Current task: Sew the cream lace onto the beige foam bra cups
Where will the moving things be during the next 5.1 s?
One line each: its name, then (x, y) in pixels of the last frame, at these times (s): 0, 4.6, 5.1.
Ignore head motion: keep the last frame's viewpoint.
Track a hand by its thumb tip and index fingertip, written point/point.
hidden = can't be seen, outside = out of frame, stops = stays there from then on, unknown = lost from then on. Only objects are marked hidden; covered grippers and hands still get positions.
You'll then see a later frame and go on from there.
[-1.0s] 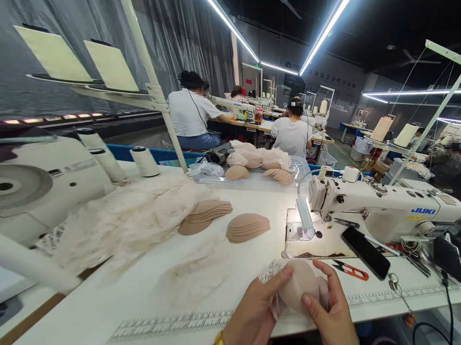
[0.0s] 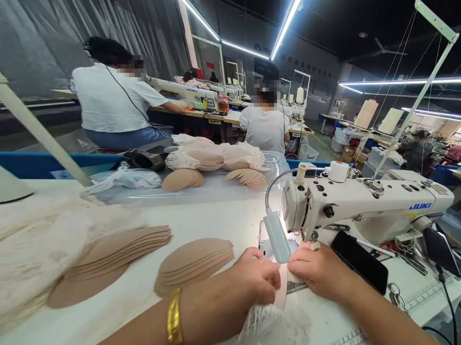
beige foam cup covered with cream lace: (279, 295) (287, 272) (286, 269)
left hand: (240, 308)/(257, 320) (262, 267)/(281, 276) (267, 260)/(286, 265)
right hand: (303, 264)/(294, 279) (306, 262)/(297, 267) (305, 263)/(290, 264)

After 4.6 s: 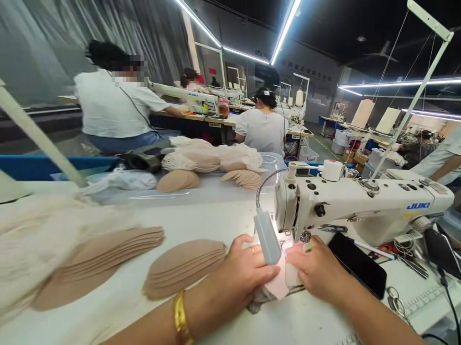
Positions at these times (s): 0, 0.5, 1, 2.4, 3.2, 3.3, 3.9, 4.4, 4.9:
beige foam cup covered with cream lace: (281, 275) (280, 272) (279, 270) (282, 262) (266, 239) (265, 239) (258, 232) stops
sheer cream lace piece: (97, 324) (97, 324) (97, 324) (97, 324) (97, 324) (97, 324) (97, 324) hidden outside
left hand: (256, 270)/(275, 279) (261, 262)/(281, 267) (264, 258)/(282, 264) (264, 278)/(272, 288) (266, 253)/(274, 264) (263, 252)/(267, 264) outside/(44, 344) outside (213, 310)/(228, 286)
right hand: (302, 265)/(294, 270) (302, 266)/(286, 267) (300, 264)/(282, 257) (301, 270)/(302, 282) (296, 264)/(288, 270) (296, 264)/(287, 269) (300, 265)/(297, 276) (251, 329)/outside (255, 302)/(252, 296)

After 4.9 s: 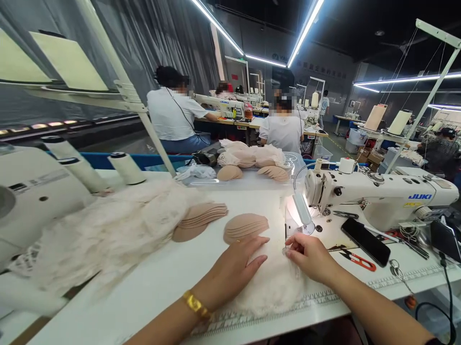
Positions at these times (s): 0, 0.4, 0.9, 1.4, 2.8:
sheer cream lace piece: (272, 280) (272, 280) (264, 279) (275, 280) (287, 251)
beige foam bra cup: (246, 223) (246, 223) (249, 224) (238, 218) (288, 247)
left hand: (262, 255)/(269, 243) (262, 245)/(263, 253) (246, 231)/(255, 221) (242, 211)/(245, 212) (270, 249)/(277, 259)
right hand: (288, 255)/(285, 251) (291, 255)/(283, 250) (285, 253)/(292, 257) (288, 247)/(292, 251) (298, 247)/(294, 256)

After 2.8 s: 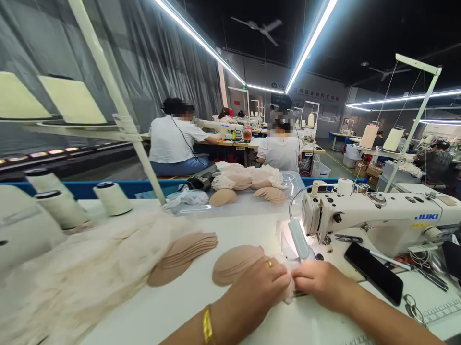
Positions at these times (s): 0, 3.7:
sheer cream lace piece: (287, 290) (292, 321)
beige foam bra cup: (287, 286) (296, 328)
left hand: (266, 290)/(274, 303) (288, 311)/(289, 293)
right hand: (299, 284)/(294, 296) (309, 334)/(312, 280)

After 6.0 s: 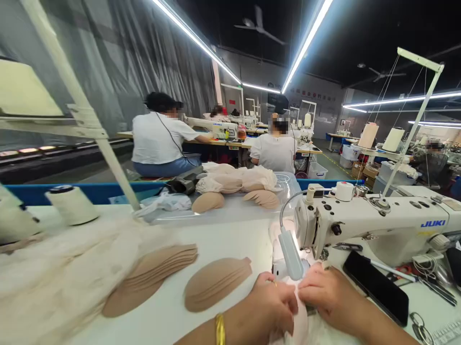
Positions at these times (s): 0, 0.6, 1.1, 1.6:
sheer cream lace piece: (301, 324) (309, 312) (307, 314) (305, 317)
beige foam bra cup: (299, 321) (305, 311) (304, 309) (302, 308)
left hand: (287, 341)/(289, 335) (294, 330)/(295, 321) unknown

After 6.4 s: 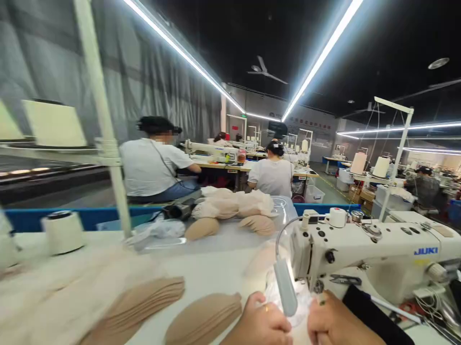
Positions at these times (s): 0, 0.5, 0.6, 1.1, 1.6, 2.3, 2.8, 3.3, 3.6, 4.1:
sheer cream lace piece: (297, 311) (286, 307) (288, 311) (297, 327) (294, 317) (295, 316) (295, 318) (303, 327) (297, 322) (292, 302)
beige foam bra cup: (298, 316) (288, 313) (291, 316) (295, 330) (293, 319) (293, 317) (293, 319) (300, 328) (297, 325) (291, 302)
left hand: outside outside outside (274, 337)/outside (268, 326)/(285, 338) (275, 326)/(285, 339) unknown
right hand: (315, 329)/outside (303, 334)/(293, 341) (307, 333)/(296, 338) (309, 324)/(303, 324) (311, 316)/(302, 311) (319, 301)/(315, 311) (319, 302)/(315, 311) (318, 308)/(311, 310) (310, 339)/outside (312, 325)/(308, 337)

